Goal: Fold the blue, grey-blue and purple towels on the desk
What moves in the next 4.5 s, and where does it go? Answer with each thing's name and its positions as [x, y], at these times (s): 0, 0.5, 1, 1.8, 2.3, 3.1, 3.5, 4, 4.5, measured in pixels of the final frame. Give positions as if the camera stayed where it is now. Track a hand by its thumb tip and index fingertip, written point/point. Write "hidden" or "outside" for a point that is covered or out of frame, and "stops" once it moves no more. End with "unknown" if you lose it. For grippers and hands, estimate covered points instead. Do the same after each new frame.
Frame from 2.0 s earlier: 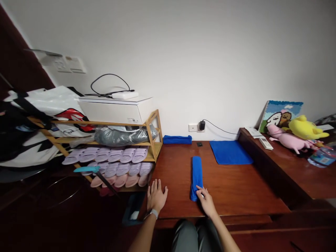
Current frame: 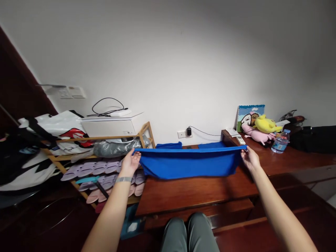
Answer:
blue towel with white tag: [190, 163] [191, 181] [192, 188] [191, 184] stops
left hand: [135, 150]/[134, 151] [147, 193]/[144, 197] [144, 208]/[146, 205] [168, 176]/[168, 171] [182, 175]/[183, 169] [162, 178]/[159, 172] [182, 172]/[182, 167] [161, 177]/[158, 172] [180, 178]/[180, 171]
right hand: [244, 146]/[246, 147] [239, 181]/[244, 184] unknown

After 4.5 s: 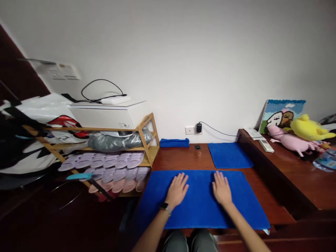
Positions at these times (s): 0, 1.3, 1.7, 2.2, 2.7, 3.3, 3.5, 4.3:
left hand: [185, 184]/[185, 175] [174, 205]/[174, 193] [150, 209]/[148, 199] [189, 180]/[188, 172] [159, 178]/[155, 171] [159, 177]/[156, 171] [159, 177]/[155, 171] [170, 179]/[169, 171]
right hand: [214, 182]/[215, 173] [214, 200]/[213, 188] [236, 198]/[236, 189] [207, 179]/[206, 172] [238, 179]/[240, 172] [238, 178]/[240, 172] [238, 177]/[240, 172] [220, 178]/[220, 171]

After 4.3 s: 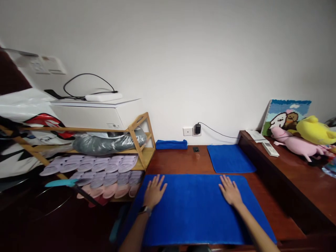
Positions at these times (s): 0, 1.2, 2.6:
left hand: [166, 185]/[165, 177] [141, 222]/[139, 207] [154, 187]/[152, 178]
right hand: [220, 185]/[221, 177] [252, 222]/[253, 207] [237, 184]/[238, 176]

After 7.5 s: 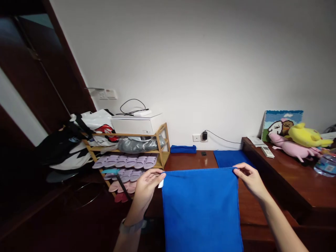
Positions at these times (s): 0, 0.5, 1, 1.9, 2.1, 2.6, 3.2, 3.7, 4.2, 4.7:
blue towel with white tag: [202, 210] [199, 190] stops
left hand: [165, 174]/[161, 173] [185, 179]/[186, 178] [188, 190]/[188, 182] [196, 187]/[195, 179] [190, 189]/[189, 181] [193, 173]/[191, 167] [196, 173]/[197, 167] [188, 172]/[188, 167] [197, 183]/[198, 176] [196, 189]/[196, 180]
right hand: [234, 170]/[233, 170] [211, 178]/[209, 177] [210, 187]/[209, 180] [201, 187]/[204, 179] [209, 187]/[213, 181] [203, 172]/[206, 167] [200, 172]/[201, 166] [212, 172]/[214, 167] [201, 183]/[202, 176] [203, 187]/[204, 180]

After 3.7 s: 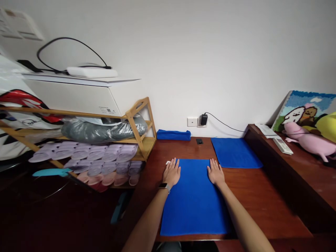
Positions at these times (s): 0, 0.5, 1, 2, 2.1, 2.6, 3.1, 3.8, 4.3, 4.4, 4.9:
left hand: [179, 166]/[179, 158] [190, 181]/[191, 171] [190, 191]/[189, 178] [180, 207]/[181, 191] [177, 208]/[177, 192] [191, 202]/[190, 188] [181, 198]/[180, 184] [172, 187]/[172, 176] [186, 168]/[184, 159] [183, 167]/[179, 158] [186, 171]/[186, 162]
right hand: [208, 165]/[211, 159] [195, 181]/[196, 171] [199, 189]/[200, 178] [213, 207]/[216, 193] [218, 207]/[220, 193] [197, 200]/[198, 187] [211, 195]/[213, 183] [218, 184]/[222, 175] [198, 169]/[201, 161] [206, 168]/[209, 160] [202, 171]/[204, 162]

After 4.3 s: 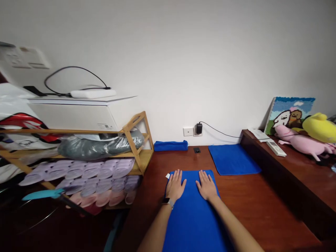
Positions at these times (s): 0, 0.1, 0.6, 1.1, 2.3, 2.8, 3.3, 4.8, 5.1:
blue towel with white tag: [193, 209] [193, 209] [193, 209] [193, 209] [193, 209] [193, 209] [193, 209] [209, 213] [208, 212]
left hand: [186, 179]/[183, 170] [182, 179]/[178, 169] [185, 182]/[184, 172] [171, 192]/[170, 181] [185, 190]/[185, 179] [188, 180]/[185, 171] [183, 194]/[183, 182] [158, 213]/[159, 201] [156, 215]/[160, 202]
right hand: [197, 179]/[200, 170] [205, 177]/[208, 169] [201, 180]/[203, 171] [212, 189]/[214, 179] [203, 199]/[203, 186] [200, 179]/[202, 171] [205, 191]/[206, 179] [228, 206]/[226, 193] [227, 204]/[225, 191]

